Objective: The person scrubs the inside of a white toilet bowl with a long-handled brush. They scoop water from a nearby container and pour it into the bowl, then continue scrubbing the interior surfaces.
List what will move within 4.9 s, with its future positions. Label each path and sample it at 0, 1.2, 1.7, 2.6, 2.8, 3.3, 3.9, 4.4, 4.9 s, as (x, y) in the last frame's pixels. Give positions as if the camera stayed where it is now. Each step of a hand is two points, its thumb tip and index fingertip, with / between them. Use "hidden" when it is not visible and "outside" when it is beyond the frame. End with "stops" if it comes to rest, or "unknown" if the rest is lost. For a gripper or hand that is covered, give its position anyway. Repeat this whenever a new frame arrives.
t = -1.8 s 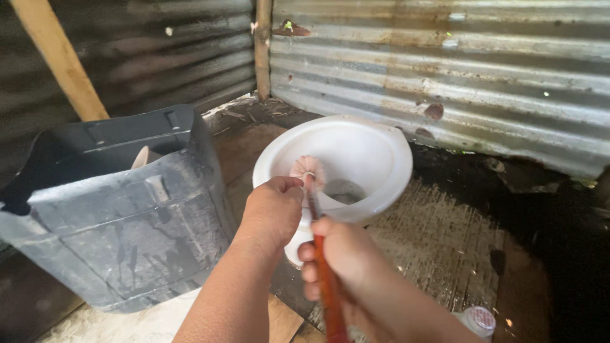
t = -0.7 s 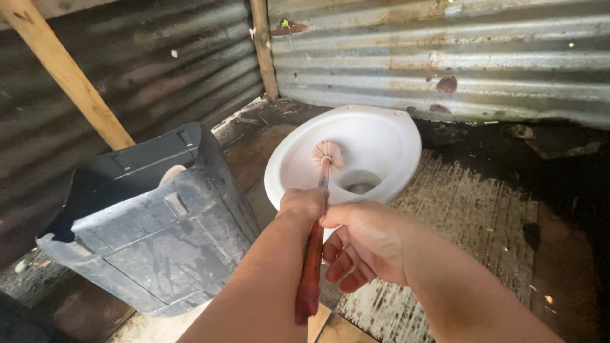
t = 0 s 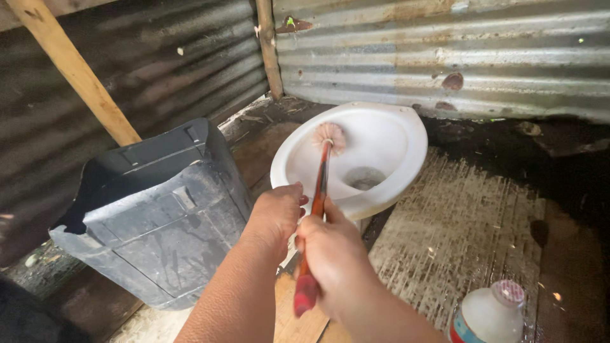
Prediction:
long-handled toilet brush: (319, 198) (323, 204) (308, 209) (325, 205) (307, 212) (307, 213) (331, 202) (338, 194) (326, 204)
left hand: (301, 184)/(308, 191) (284, 166)/(303, 175) (273, 158)/(294, 168) (274, 164)/(295, 174) (273, 164)/(295, 175) (270, 170)/(291, 182) stops
right hand: (304, 221)/(301, 200) (316, 193)/(316, 199) (305, 199)/(300, 213) (314, 208)/(314, 210) (294, 222)/(291, 221) (292, 225)/(290, 223) (315, 207)/(315, 208) (321, 194)/(324, 196) (309, 210)/(304, 214)

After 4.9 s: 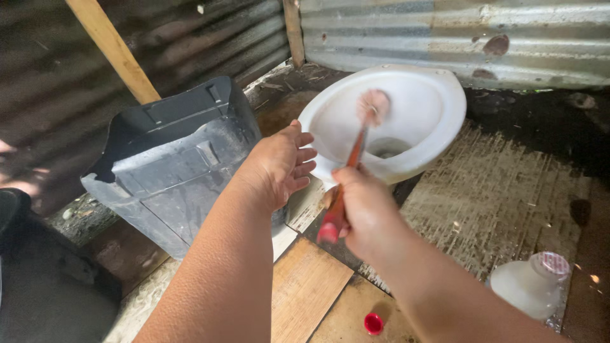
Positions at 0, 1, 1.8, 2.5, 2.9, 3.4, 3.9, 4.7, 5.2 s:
long-handled toilet brush: (354, 160) (314, 142) (247, 149) (303, 150) (307, 146) (328, 151) (343, 147) (310, 134) (277, 122)
left hand: (293, 123)/(310, 139) (343, 154)/(342, 140) (254, 138)/(260, 144) (312, 141)/(314, 147) (321, 137)/(324, 142) (330, 139)/(333, 143) (361, 140)/(360, 140) (320, 115)/(325, 123) (291, 102)/(301, 113)
right hand: (336, 166)/(330, 170) (328, 153)/(310, 168) (382, 137)/(366, 138) (379, 140)/(367, 141) (374, 121)/(361, 121) (378, 121)/(360, 128) (402, 116)/(381, 124) (413, 113)/(387, 121) (412, 97)/(382, 109)

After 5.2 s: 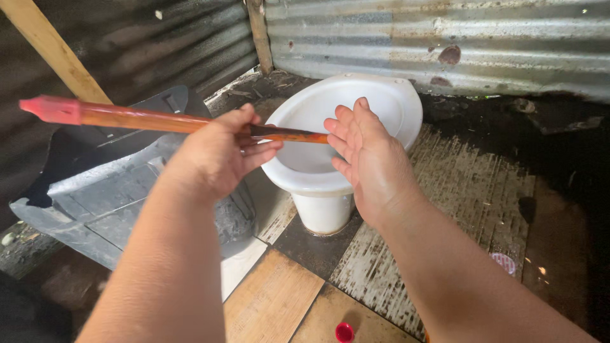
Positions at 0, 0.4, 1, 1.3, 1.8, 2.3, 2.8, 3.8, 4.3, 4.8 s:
long-handled toilet brush: (234, 129) (222, 125) (204, 88) (244, 124) (217, 103) (202, 117) (258, 99) (245, 103) (211, 103) (246, 158)
left hand: (247, 107)/(259, 119) (236, 103)/(247, 118) (223, 77)/(228, 89) (280, 126)/(278, 121) (245, 93)/(249, 104) (212, 100)/(220, 114) (279, 94)/(284, 103) (269, 91)/(274, 99) (232, 92)/(238, 102) (253, 142)/(266, 150)
right hand: (364, 103)/(339, 115) (365, 107)/(339, 119) (361, 109)/(335, 121) (364, 110)/(338, 122) (360, 114)/(334, 126) (363, 113)/(336, 125) (371, 108)/(342, 119) (361, 98)/(334, 110) (365, 108)/(338, 123) (389, 115)/(357, 122)

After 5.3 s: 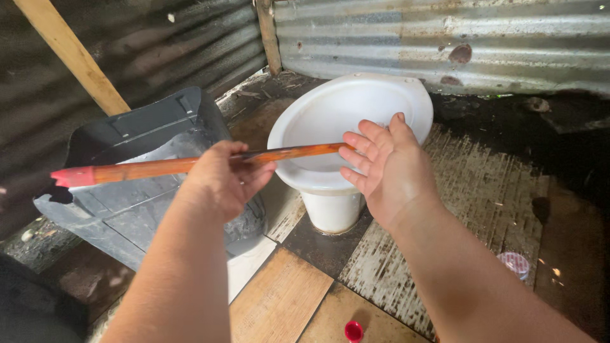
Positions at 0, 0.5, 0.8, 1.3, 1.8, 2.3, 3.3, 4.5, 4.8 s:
long-handled toilet brush: (234, 160) (235, 139) (296, 144) (274, 114) (256, 131) (267, 131) (272, 115) (274, 92) (313, 113)
left hand: (236, 146)/(245, 151) (242, 128)/(252, 135) (321, 121)/(319, 131) (313, 128)/(305, 121) (297, 140)/(286, 134) (309, 131)/(296, 128) (306, 110)/(298, 119) (325, 89)/(314, 95) (334, 126)/(330, 129)
right hand: (401, 118)/(362, 128) (401, 107)/(364, 118) (400, 106)/(369, 114) (289, 134)/(294, 106) (278, 159)/(274, 121) (280, 170)/(289, 126) (285, 163)/(292, 117) (283, 121)/(290, 102) (307, 138)/(317, 107)

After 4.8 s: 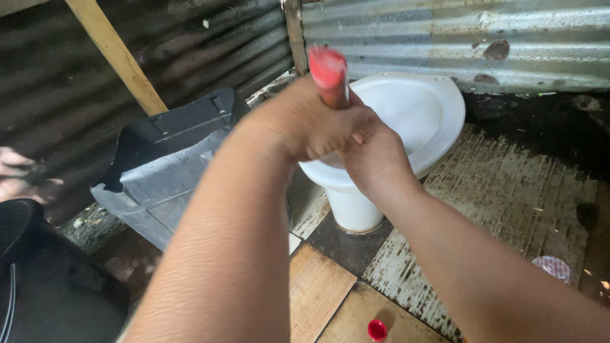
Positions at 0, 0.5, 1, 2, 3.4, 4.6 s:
long-handled toilet brush: (343, 114) (369, 113) (372, 118) (286, 104) (288, 143) (317, 149)
left hand: (365, 127)/(361, 130) (390, 115)/(372, 120) (395, 121)/(377, 120) (270, 59)/(294, 96) (273, 128)/(287, 135) (315, 123)/(327, 136)
right hand: (337, 139)/(347, 108) (346, 135)/(351, 119) (358, 134)/(352, 129) (317, 135)/(326, 111) (314, 165)/(330, 133) (326, 156)/(339, 129)

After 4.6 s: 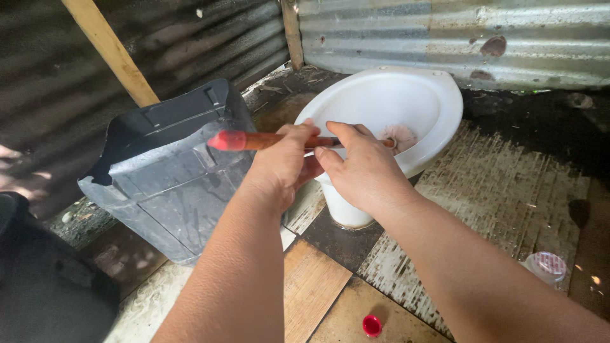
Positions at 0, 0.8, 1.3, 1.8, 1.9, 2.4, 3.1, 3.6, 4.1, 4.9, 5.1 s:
long-handled toilet brush: (310, 142) (244, 105) (263, 108) (277, 131) (255, 127) (272, 136) (311, 135) (322, 122) (321, 115) (321, 129) (290, 103)
left hand: (307, 115)/(320, 129) (243, 86)/(250, 95) (268, 89)/(276, 100) (272, 114)/(286, 122) (231, 109)/(249, 117) (245, 121)/(265, 127) (301, 122)/(307, 126) (306, 108)/(316, 117) (309, 100)/(315, 108) (334, 106)/(334, 114) (296, 82)/(298, 87)
right hand: (319, 150)/(332, 121) (327, 143)/(341, 118) (326, 140)/(344, 119) (331, 137)/(346, 115) (334, 132)/(350, 111) (344, 125)/(356, 111) (348, 122)/(360, 108) (370, 106)/(378, 96) (372, 98)/(379, 90) (368, 105)/(372, 99) (370, 102)/(374, 95)

